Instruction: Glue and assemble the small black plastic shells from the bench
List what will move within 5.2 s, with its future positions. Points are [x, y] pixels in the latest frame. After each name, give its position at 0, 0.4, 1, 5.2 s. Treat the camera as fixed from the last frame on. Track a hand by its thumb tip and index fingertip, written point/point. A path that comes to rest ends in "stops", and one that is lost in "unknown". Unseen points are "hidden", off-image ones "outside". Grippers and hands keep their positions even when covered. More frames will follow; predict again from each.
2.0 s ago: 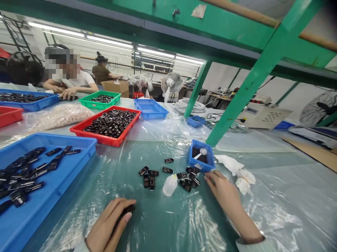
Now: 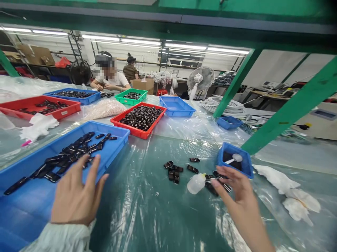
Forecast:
translucent glue bottle with yellow nozzle: [196, 183] [198, 186] [196, 191] hidden
small black plastic shell: [171, 174] [171, 175] [154, 182] [162, 198]
left hand: [106, 174]/[103, 158] [174, 179]/[172, 170] [151, 183]/[155, 178] [157, 199]/[167, 192]
right hand: [213, 179]/[221, 169] [193, 187]/[195, 181] [192, 192]/[191, 182] unknown

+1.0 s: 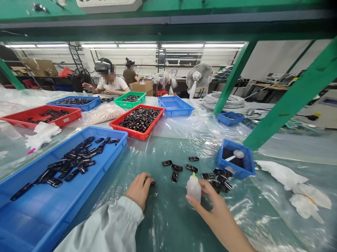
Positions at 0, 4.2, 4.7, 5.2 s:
small black plastic shell: [152, 183] [157, 199] [157, 200] [145, 180]
left hand: [150, 184]/[153, 180] [153, 200]/[162, 193] [153, 202]/[162, 193] [143, 183]/[148, 177]

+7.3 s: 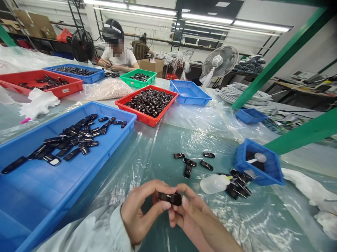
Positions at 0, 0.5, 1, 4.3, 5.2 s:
translucent glue bottle with yellow nozzle: [214, 184] [214, 184] [221, 185] hidden hidden
small black plastic shell: [179, 155] [179, 155] [181, 156] [170, 202] [171, 208]
left hand: [168, 199]/[176, 193] [121, 161]/[118, 138] [183, 157]/[181, 154] [181, 212]/[179, 199] [180, 216]/[180, 204]
right hand: [183, 194]/[174, 194] [276, 204]/[271, 190] [211, 183]/[211, 177] unknown

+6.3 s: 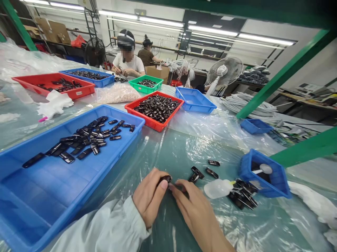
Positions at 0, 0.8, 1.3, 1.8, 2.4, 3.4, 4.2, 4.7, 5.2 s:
translucent glue bottle with yellow nozzle: [218, 188] [218, 188] [218, 188] [218, 188] [220, 192] [219, 192] [236, 220] [237, 222] [245, 228]
small black plastic shell: [165, 179] [179, 205] [182, 214] hidden hidden hidden hidden hidden hidden
small black plastic shell: [193, 178] [193, 178] [193, 178] [193, 178] [193, 180] [177, 176] [186, 185] [191, 199] [195, 206]
left hand: [165, 179]/[172, 182] [178, 209]/[186, 195] [185, 229]/[193, 207] unknown
right hand: [179, 197]/[168, 188] [188, 205]/[189, 211] [189, 210]/[184, 202] [251, 194]/[258, 184] [218, 194]/[217, 185] [216, 195]/[217, 185] [223, 216]/[217, 200] [224, 222]/[220, 201] [236, 232]/[226, 212]

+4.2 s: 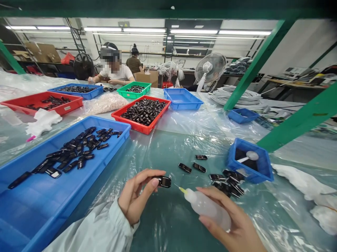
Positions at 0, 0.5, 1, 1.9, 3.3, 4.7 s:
translucent glue bottle with yellow nozzle: [208, 209] [210, 210] [213, 214] hidden [213, 206] [199, 179]
small black plastic shell: [163, 182] [166, 194] [168, 201] [170, 196] [164, 189] [158, 183]
left hand: [159, 177]/[164, 173] [161, 188]/[170, 184] [162, 196]/[173, 190] [163, 196]/[175, 190] [159, 190]/[166, 183] [160, 186]/[162, 180]
right hand: [199, 206]/[196, 192] [202, 213]/[198, 193] [209, 220]/[204, 203] unknown

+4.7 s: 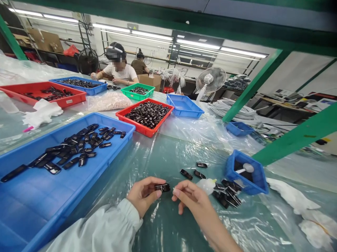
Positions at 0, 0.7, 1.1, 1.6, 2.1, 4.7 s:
translucent glue bottle with yellow nozzle: [206, 185] [206, 185] [206, 185] [203, 188] [200, 189] hidden
small black plastic shell: [163, 188] [168, 197] [174, 209] hidden hidden hidden
small black plastic shell: [186, 174] [186, 174] [186, 174] [186, 174] [193, 175] [166, 212]
left hand: [165, 190]/[165, 184] [169, 196]/[172, 191] [169, 205]/[180, 199] [159, 177]/[159, 166] [193, 175]/[189, 174] [176, 221]/[177, 207]
right hand: [174, 186]/[176, 192] [177, 194]/[176, 201] [181, 205]/[184, 209] [212, 191]/[217, 175] [202, 195]/[202, 183] unknown

